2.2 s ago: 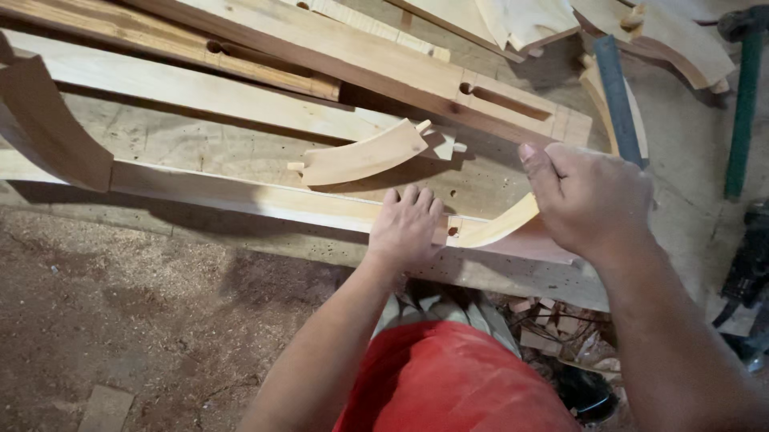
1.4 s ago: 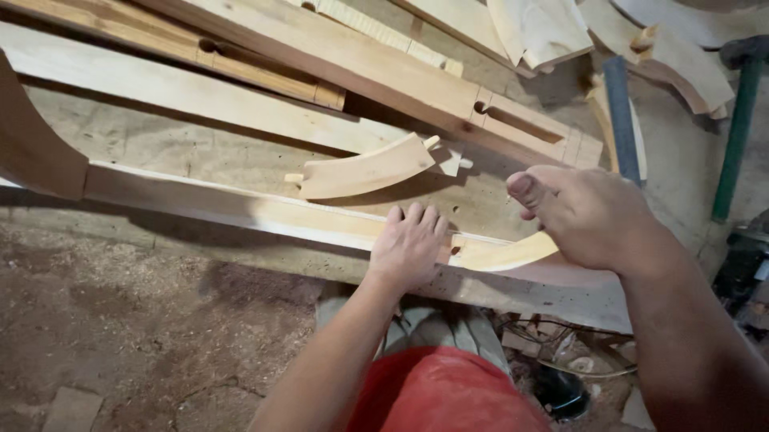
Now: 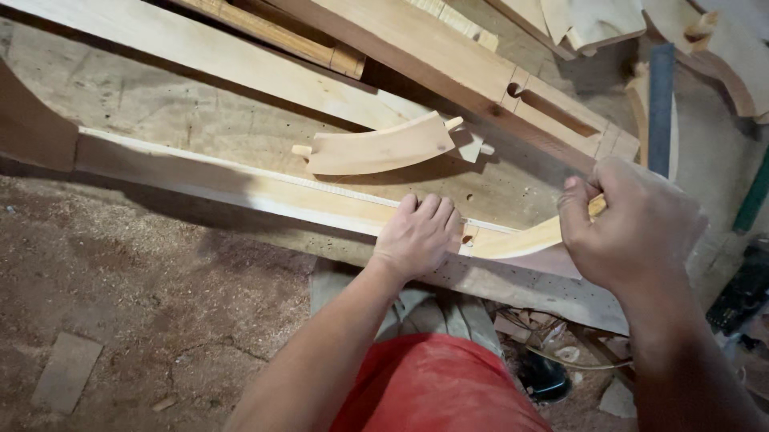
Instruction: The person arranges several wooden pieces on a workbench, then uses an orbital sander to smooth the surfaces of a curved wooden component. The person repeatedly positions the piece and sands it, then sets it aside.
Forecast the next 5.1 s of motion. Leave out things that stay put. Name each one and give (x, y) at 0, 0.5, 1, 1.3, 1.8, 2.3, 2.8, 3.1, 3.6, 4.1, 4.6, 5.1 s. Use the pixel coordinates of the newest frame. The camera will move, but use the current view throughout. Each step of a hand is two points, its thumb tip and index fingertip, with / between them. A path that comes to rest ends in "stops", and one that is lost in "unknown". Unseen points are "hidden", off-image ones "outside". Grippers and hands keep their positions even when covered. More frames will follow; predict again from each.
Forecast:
wide curved wooden piece with tenons: (535, 246) (533, 250) (542, 251) (542, 259) (541, 257) (554, 248) (658, 272) (672, 341) (658, 378) outside outside (752, 407)
left hand: (451, 233)/(445, 221) (447, 231)/(447, 219) (447, 235)/(450, 217) (446, 237)/(448, 216) (451, 231)/(449, 213) (450, 232)/(449, 215) (471, 250)/(478, 203) (639, 365)/(626, 285) (612, 326)/(620, 315) (666, 372)/(673, 359) (674, 382)/(671, 355) (678, 364)/(659, 327)
right hand: (572, 183)/(594, 203) (572, 190)/(597, 212) (575, 186)/(602, 208) (570, 200)/(599, 227) (570, 202)/(596, 232) (586, 183)/(605, 204) (721, 155)/(736, 163) (675, 176)/(659, 187) outside outside outside outside

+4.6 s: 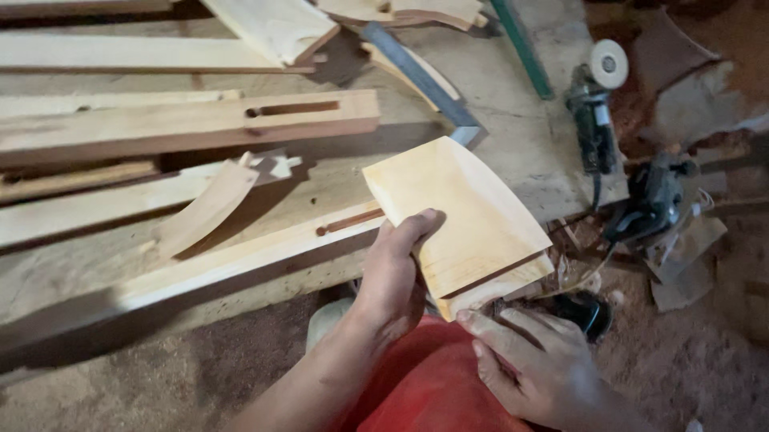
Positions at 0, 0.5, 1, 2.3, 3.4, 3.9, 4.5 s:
wide curved wooden piece with tenons: (459, 226) (533, 206) (537, 186) (539, 181) (540, 177) (546, 175) (539, 180)
green handheld sander with white disc: (596, 118) (596, 118) (580, 134) (687, 316) (618, 285) (563, 267) (564, 267)
left hand: (430, 217)/(444, 205) (488, 213)/(480, 200) (517, 208)/(501, 193) (593, 356)/(583, 359) (571, 153)/(543, 111) (566, 147)/(546, 107) (562, 150)/(531, 112)
right hand: (480, 346)/(466, 312) (622, 255)/(624, 251) (558, 155)/(575, 146) (679, 311)/(643, 294) (586, 313)/(598, 279) (537, 293)/(550, 259) (540, 293)/(550, 263)

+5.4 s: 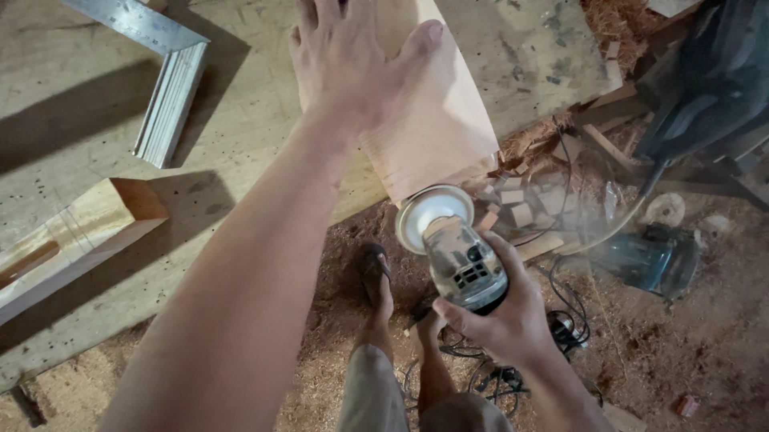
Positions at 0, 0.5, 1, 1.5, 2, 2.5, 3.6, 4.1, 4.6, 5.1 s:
wide curved wooden piece with tenons: (423, 102) (420, 105) (422, 107) (421, 107) (419, 113) (422, 110) (417, 113) (418, 115) stops
green handheld sander with white disc: (463, 262) (491, 248) (495, 248) (456, 265) (495, 250) (507, 252) (452, 274) (454, 271) (485, 258) (505, 251)
left hand: (433, 36)/outside (429, 41)/outside (433, 35)/outside (428, 41)/outside (425, 50)/outside (433, 47)/outside (432, 48)/outside (434, 51)/outside stops
right hand: (438, 306)/(482, 232) (467, 294)/(513, 228) (469, 292)/(524, 230) (437, 313)/(474, 233) (474, 299)/(520, 236) (483, 302)/(532, 231) (434, 326)/(471, 237) (436, 324)/(471, 238) (460, 311)/(501, 226) (482, 296)/(512, 227)

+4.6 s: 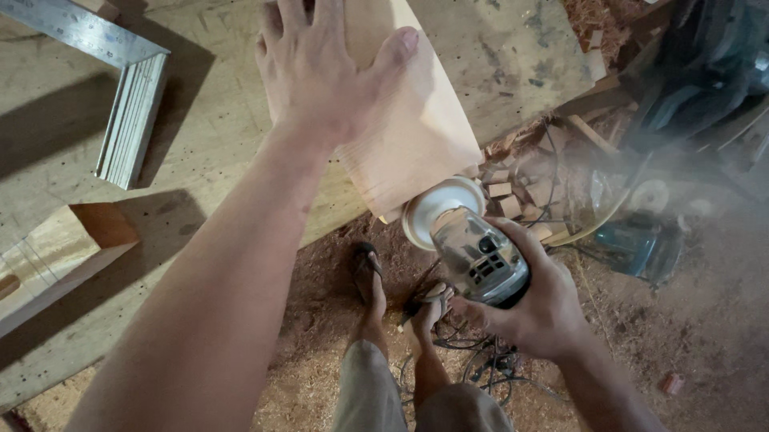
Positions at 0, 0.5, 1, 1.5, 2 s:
green handheld sander with white disc: (476, 254) (496, 246) (503, 240) (491, 246) (437, 274)
right hand: (454, 311)/(490, 220) (475, 294)/(501, 221) (483, 295)/(520, 208) (478, 298)/(503, 216) (424, 330)/(450, 237)

